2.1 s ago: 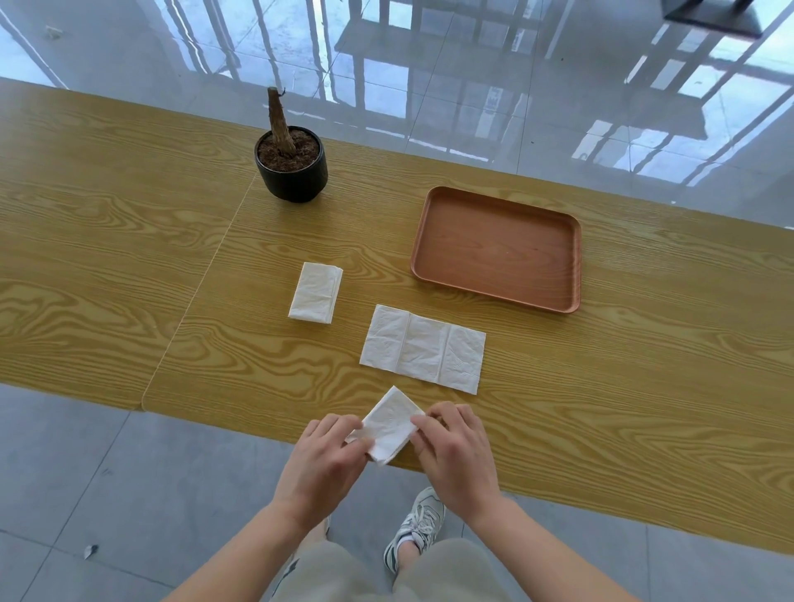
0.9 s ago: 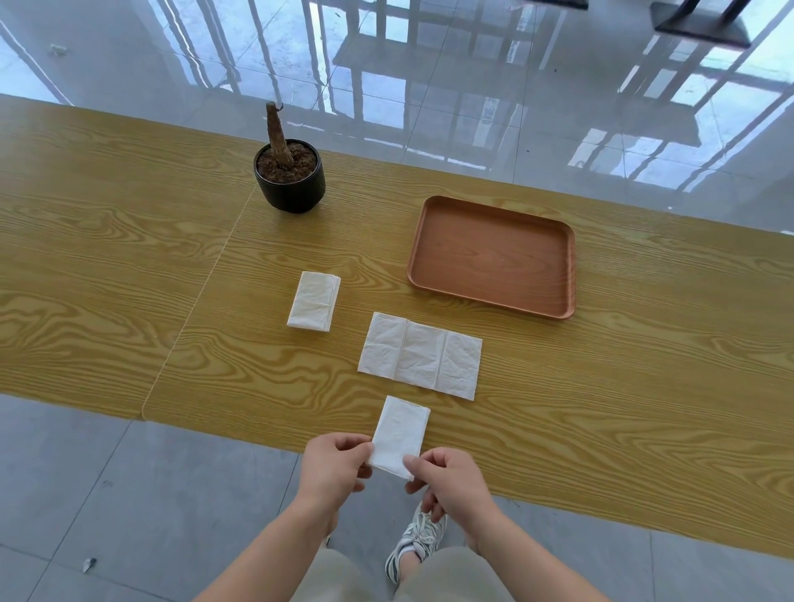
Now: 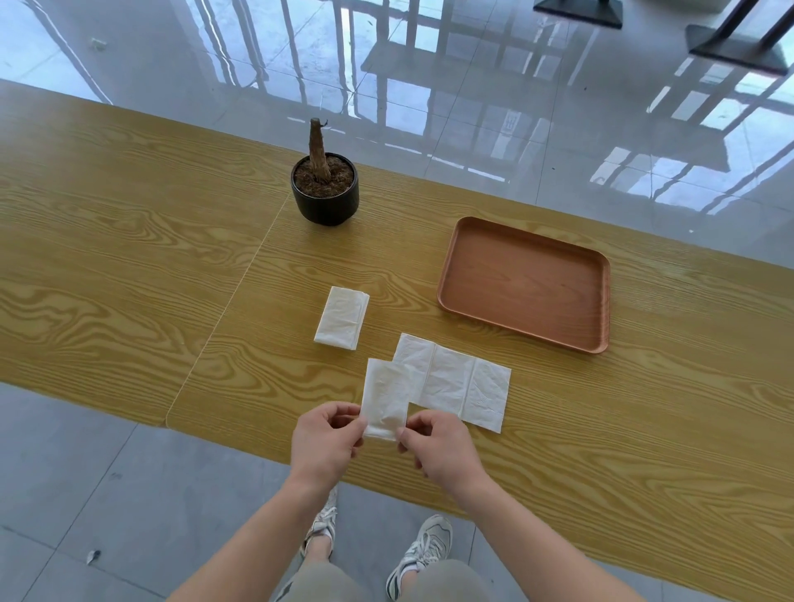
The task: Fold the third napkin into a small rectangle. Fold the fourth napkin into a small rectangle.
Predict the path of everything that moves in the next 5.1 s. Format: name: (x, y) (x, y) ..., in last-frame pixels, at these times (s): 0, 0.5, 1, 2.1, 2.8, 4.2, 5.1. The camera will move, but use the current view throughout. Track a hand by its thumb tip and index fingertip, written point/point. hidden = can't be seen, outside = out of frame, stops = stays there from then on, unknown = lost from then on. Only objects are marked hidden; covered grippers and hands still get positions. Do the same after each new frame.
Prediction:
white paper napkin: (386, 398) (355, 324) (345, 310) stops
white paper napkin: (450, 381) (450, 381) (450, 381) (450, 381) (450, 381) (448, 378) (434, 372)
left hand: (365, 420)/(363, 414) (335, 343)/(334, 339) (325, 327)/(324, 322) (320, 332)/(315, 319) (413, 399)/(411, 378) (403, 421)/(411, 395) (402, 420)/(406, 390)
right hand: (397, 428)/(400, 442) (366, 354)/(367, 365) (354, 337)/(353, 344) (375, 338)/(378, 343) (511, 419)/(513, 419) (483, 403)/(492, 381) (475, 410)/(467, 386)

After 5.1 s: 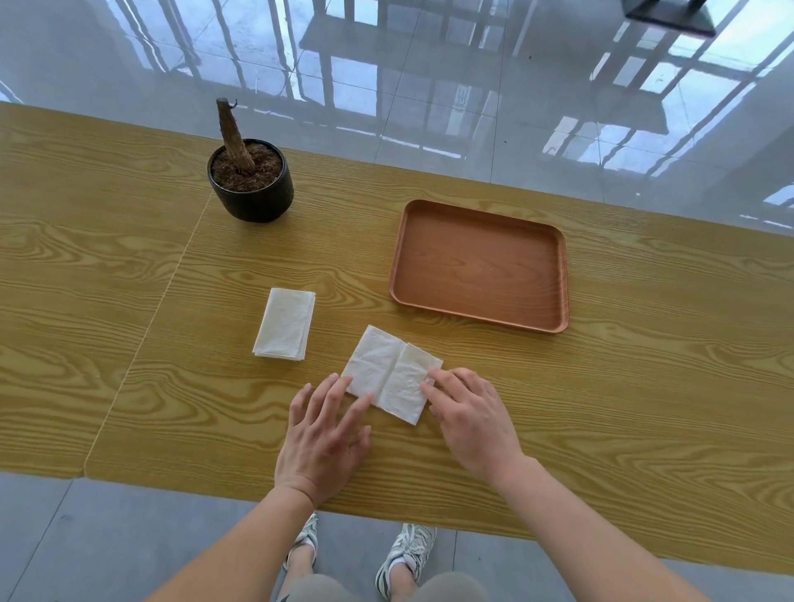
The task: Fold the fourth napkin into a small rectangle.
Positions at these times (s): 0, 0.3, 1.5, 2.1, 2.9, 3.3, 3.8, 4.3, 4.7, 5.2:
white paper napkin: (392, 374) (388, 380) (392, 387) (394, 387) (392, 408) (392, 408) (393, 409) (396, 410) (405, 424) (403, 397)
left hand: (362, 429)/(364, 395) (360, 429)/(368, 398) (363, 424)/(363, 398) (363, 425)/(362, 400) (364, 431)/(352, 388) (367, 436)/(361, 409) (361, 421)/(358, 407) (359, 421)/(349, 395) (363, 421)/(351, 395) (393, 421)/(400, 445)
right hand: (439, 408)/(428, 384) (432, 422)/(428, 394) (418, 348)/(421, 345) (413, 356)/(418, 341) (423, 413)/(418, 408) (418, 420)/(419, 418) (421, 407)/(422, 392) (431, 394)/(430, 394) (441, 421)/(441, 427) (425, 419)/(428, 423)

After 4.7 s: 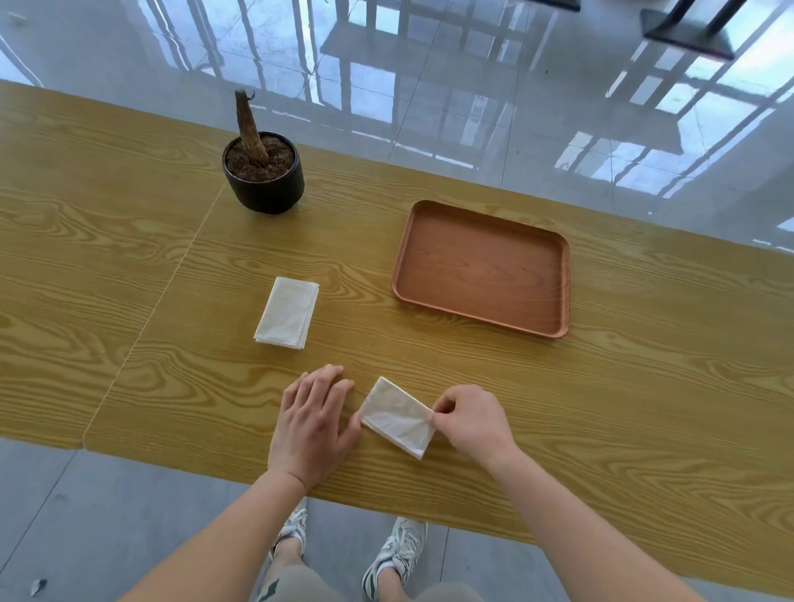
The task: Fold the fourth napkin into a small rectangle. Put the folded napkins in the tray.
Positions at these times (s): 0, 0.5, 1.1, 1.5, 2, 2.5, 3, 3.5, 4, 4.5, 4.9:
white paper napkin: (398, 417) (398, 389) (364, 367) (311, 332) (288, 306) (287, 309) (286, 307) (289, 309) (286, 310) hidden hidden
left hand: (357, 411)/(347, 386) (386, 413)/(392, 437) (347, 391)/(348, 408) (291, 350)/(292, 365) (266, 320)/(266, 328) (262, 322)/(261, 328) (264, 324)/(260, 329) (263, 324)/(260, 327) (264, 339)/(262, 353) (276, 336)/(283, 346) (269, 325)/(261, 328)
right hand: (435, 416)/(434, 422) (418, 413)/(421, 417) (377, 400)/(383, 410) (324, 362)/(330, 373) (299, 332)/(302, 342) (295, 334)/(299, 342) (296, 332)/(301, 342) (298, 335)/(304, 342) (326, 294)/(331, 289) (309, 288)/(321, 293) (323, 323)/(336, 332)

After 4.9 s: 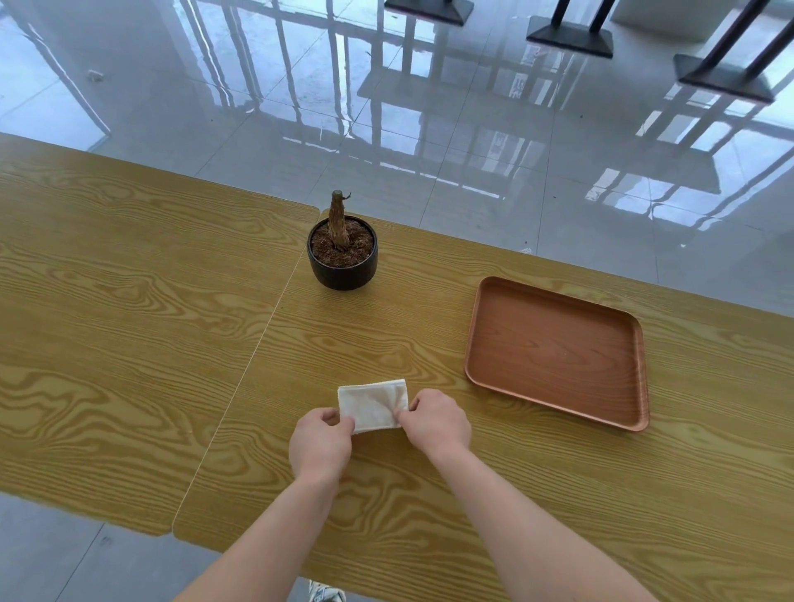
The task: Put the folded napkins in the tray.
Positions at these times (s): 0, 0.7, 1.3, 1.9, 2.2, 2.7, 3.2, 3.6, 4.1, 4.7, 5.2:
stack of folded white napkins: (373, 406) (376, 407) (376, 406) (384, 398) (399, 397) (459, 399) (523, 354) (515, 338) stops
left hand: (349, 412)/(338, 410) (361, 408)/(347, 418) (355, 410)/(342, 410) (366, 408)/(365, 404) (375, 403)/(376, 399) (436, 392)/(431, 379) (499, 356)/(496, 357) (493, 337)/(494, 340) (490, 346)/(486, 341) (480, 348)/(482, 349) (480, 352)/(482, 352)
right hand: (398, 408)/(410, 416) (400, 411)/(412, 421) (401, 411)/(413, 421) (403, 411)/(409, 424) (421, 420)/(426, 435) (486, 420)/(491, 448) (550, 367)/(556, 381) (540, 349)/(544, 361) (534, 351)/(548, 360) (535, 357)/(549, 359) (538, 357)/(543, 355)

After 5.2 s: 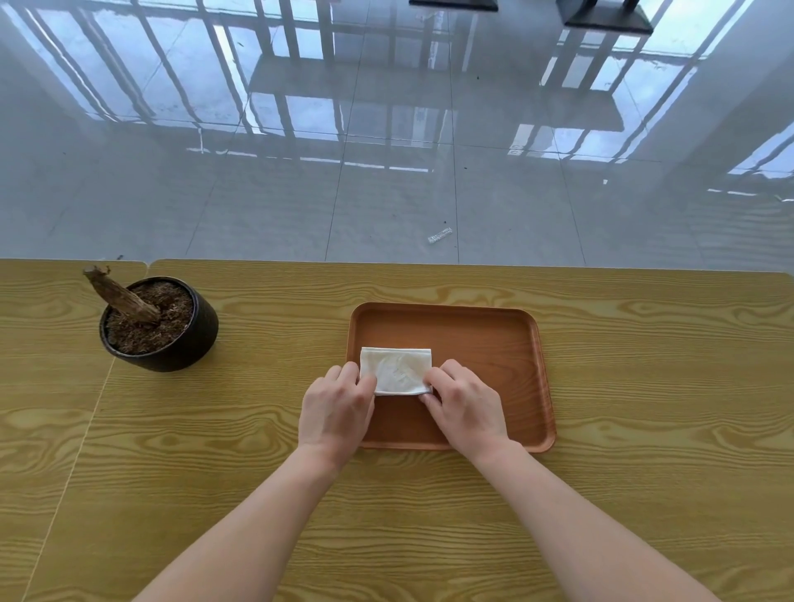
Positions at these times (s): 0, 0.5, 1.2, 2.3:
stack of folded white napkins: (396, 371) (394, 349) (395, 331) (393, 330)
left hand: (359, 403)/(357, 406) (357, 374)/(355, 381) (363, 354)/(360, 356) (366, 350)/(359, 356)
right hand: (425, 392)/(432, 386) (425, 369)/(430, 369) (426, 349)/(428, 346) (421, 350)/(427, 346)

